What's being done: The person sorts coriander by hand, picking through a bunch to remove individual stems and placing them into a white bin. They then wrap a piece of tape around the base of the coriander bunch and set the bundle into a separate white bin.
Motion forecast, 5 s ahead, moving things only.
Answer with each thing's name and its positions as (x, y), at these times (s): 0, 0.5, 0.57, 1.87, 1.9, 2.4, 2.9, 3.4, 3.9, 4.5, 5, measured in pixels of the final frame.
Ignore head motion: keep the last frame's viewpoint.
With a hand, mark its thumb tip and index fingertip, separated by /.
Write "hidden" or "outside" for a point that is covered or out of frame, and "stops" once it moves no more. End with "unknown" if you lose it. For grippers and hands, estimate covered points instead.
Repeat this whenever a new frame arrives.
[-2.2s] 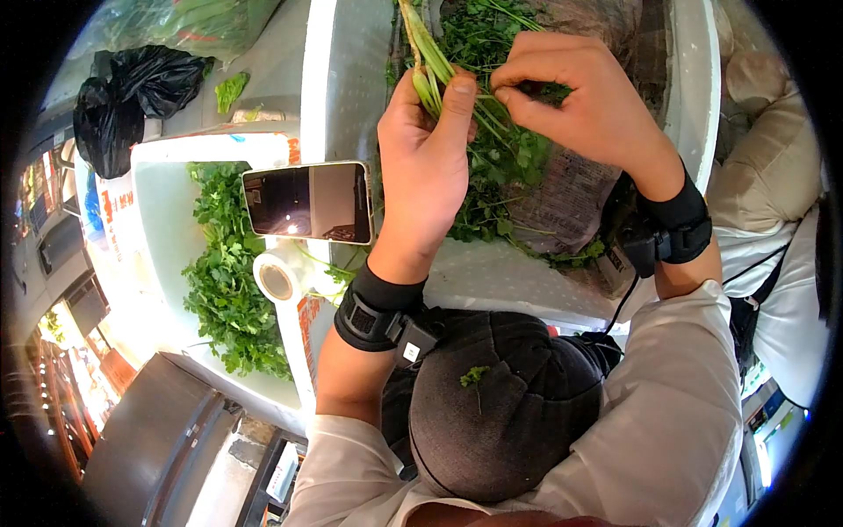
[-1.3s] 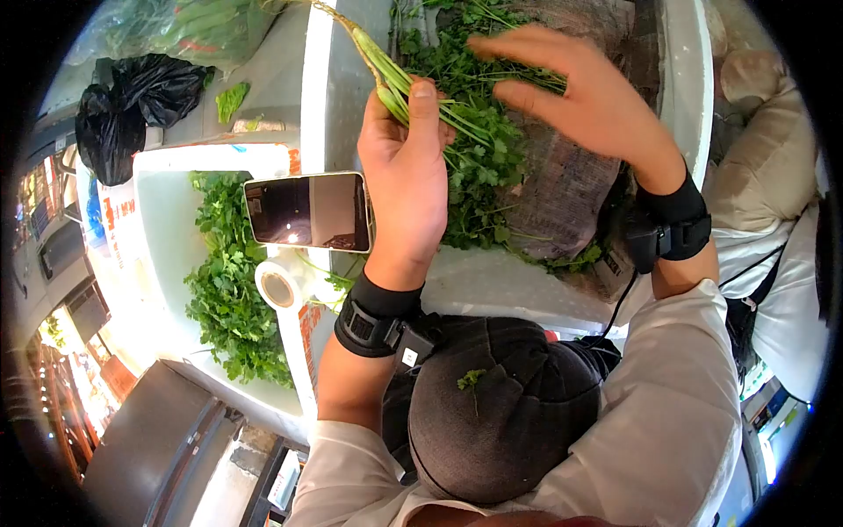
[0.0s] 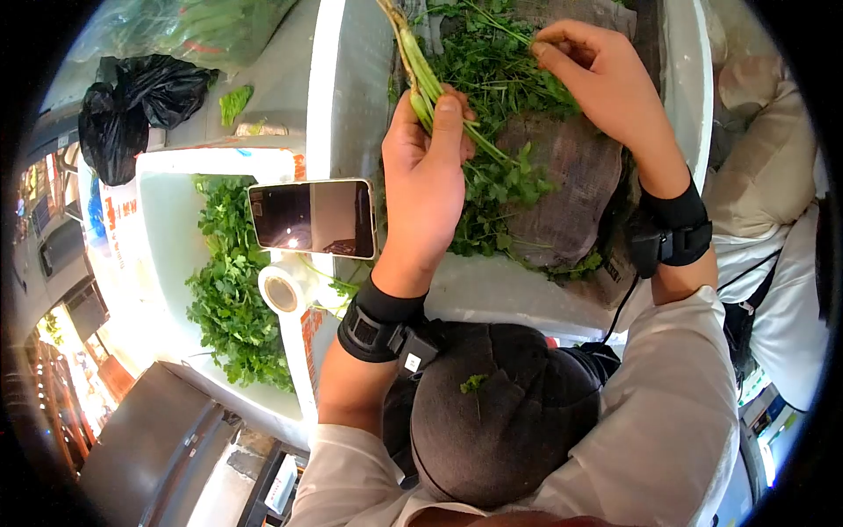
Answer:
coriander bunch with roots: (429, 97) (481, 104) (479, 106) (474, 107) (475, 107) (458, 111) (477, 112) (464, 112) (459, 119) (462, 117) (435, 112)
coriander sprig with thin root: hidden hidden hidden hidden hidden hidden hidden (535, 2) (521, 79) (529, 124) (493, 111)
left hand: (449, 92)/(463, 94) (491, 115)/(506, 123) (490, 115)/(505, 123) (484, 111)/(498, 82) (484, 113)/(497, 85) (484, 106)/(496, 116) (490, 113)/(500, 110) (482, 111)/(479, 101) (483, 103)/(474, 69) (517, 107)/(510, 97) (474, 87)/(475, 82)
right hand: (536, 47)/(534, 42) (509, 72)/(486, 45) (507, 75)/(489, 49) (486, 99)/(480, 36) (487, 97)/(482, 33) (583, 56)/(579, 19) (555, 61)/(553, 48) (570, 13)/outside (564, 62)/outside (521, 75)/(504, 13) (508, 99)/(486, 53)

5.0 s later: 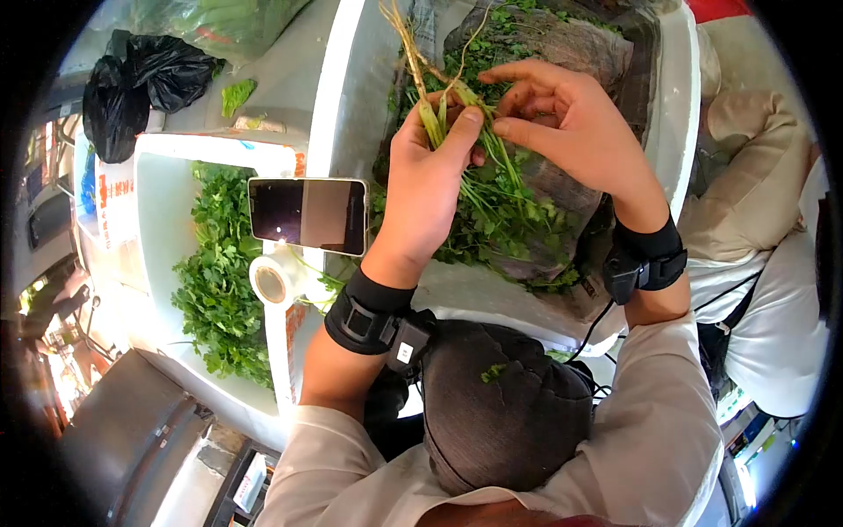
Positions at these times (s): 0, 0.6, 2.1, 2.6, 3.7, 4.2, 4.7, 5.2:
coriander bunch with roots: (435, 125) (454, 127) (422, 124) (421, 121) (427, 127) (453, 132) (414, 122) (431, 127)
left hand: (473, 106)/(474, 100) (486, 121)/(480, 122) (454, 99)/(460, 101) (442, 95)/(455, 105) (459, 99)/(463, 94) (490, 117)/(497, 121) (438, 93)/(458, 86) (468, 106)/(473, 101)
right hand: (502, 119)/(487, 75) (526, 78)/(523, 60) (494, 120)/(480, 85) (507, 114)/(493, 103) (497, 112)/(489, 92) (520, 87)/(517, 68) (497, 106)/(485, 78) (491, 112)/(490, 94)

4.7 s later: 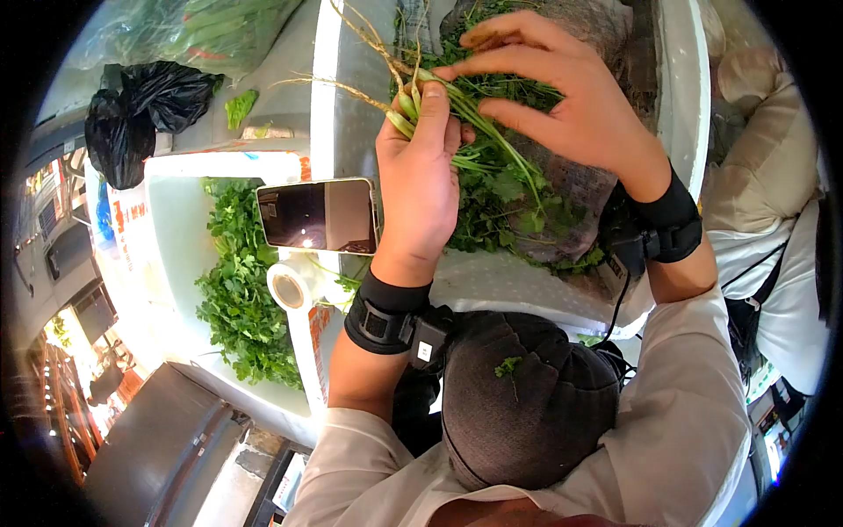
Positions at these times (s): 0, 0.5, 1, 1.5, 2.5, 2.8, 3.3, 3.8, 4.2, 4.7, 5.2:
coriander bunch with roots: (410, 112) (427, 115) (442, 117) (436, 114) (416, 103) (432, 105) (466, 104) (417, 105) (404, 118) (407, 119) (413, 116)
left hand: (429, 79)/(451, 69) (463, 88)/(469, 83) (475, 88)/(486, 88) (464, 96)/(475, 106) (439, 81)/(445, 77) (455, 87)/(461, 74) (484, 107)/(478, 86) (437, 87)/(459, 84) (428, 87)/(427, 75) (428, 87)/(443, 79) (433, 85)/(450, 84)
right hand: (493, 85)/(476, 56) (489, 92)/(485, 73) (519, 54)/(516, 22) (497, 89)/(485, 67) (523, 39)/(504, 6) (493, 68)/(473, 41) (489, 90)/(482, 71) (578, 20)/outside (588, 67)/(571, 53) (529, 85)/(531, 70) (549, 102)/(567, 77)

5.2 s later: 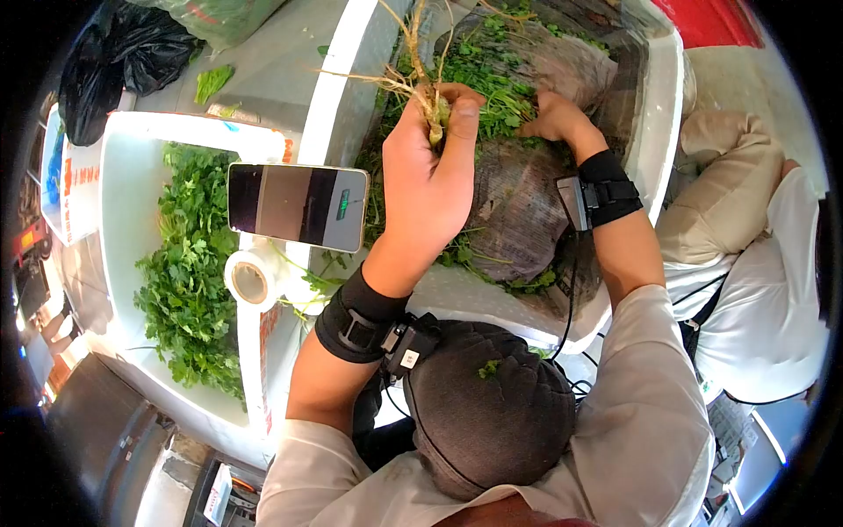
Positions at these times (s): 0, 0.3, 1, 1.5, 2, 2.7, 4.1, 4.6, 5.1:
coriander bunch with roots: (436, 119) (436, 117) (436, 116) (435, 116) (431, 117) hidden (461, 110) (452, 120) (441, 122)
thick leafy coriander sprig: hidden hidden hidden hidden hidden hidden (538, 49) (508, 141) (492, 145)
right hand: (523, 132)/(543, 112) (521, 128)/(540, 111) (512, 179)/(526, 126) (518, 153)/(522, 113) (549, 115)/(545, 113) (518, 107)/(522, 99) (609, 54)/(622, 38) (512, 81)/(508, 62) (509, 96)/(493, 71)

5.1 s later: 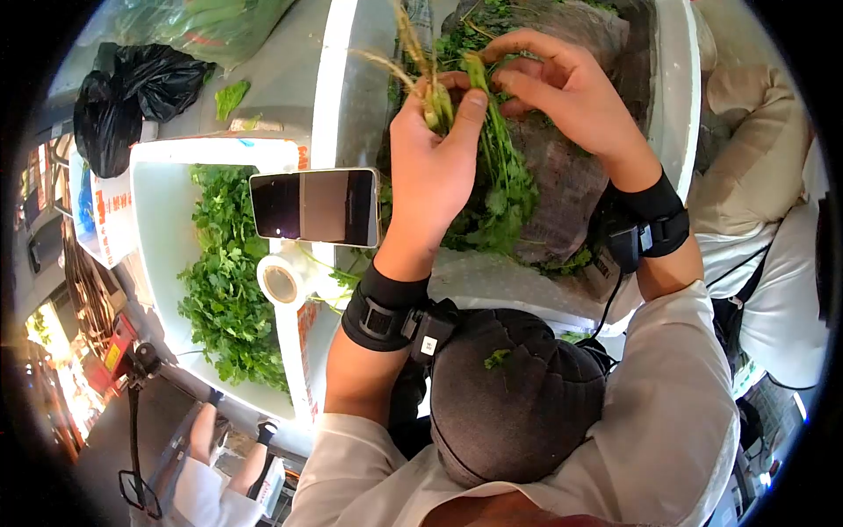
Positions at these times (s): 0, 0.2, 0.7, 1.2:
thick leafy coriander sprig: (494, 125) (491, 115) (489, 119) (488, 108)
left hand: (485, 92)/(477, 85) (462, 85)/(458, 79) stops
right hand: (501, 72)/(483, 49) (501, 107)/(482, 67) (507, 105)/(499, 70) (505, 85)/(496, 67)

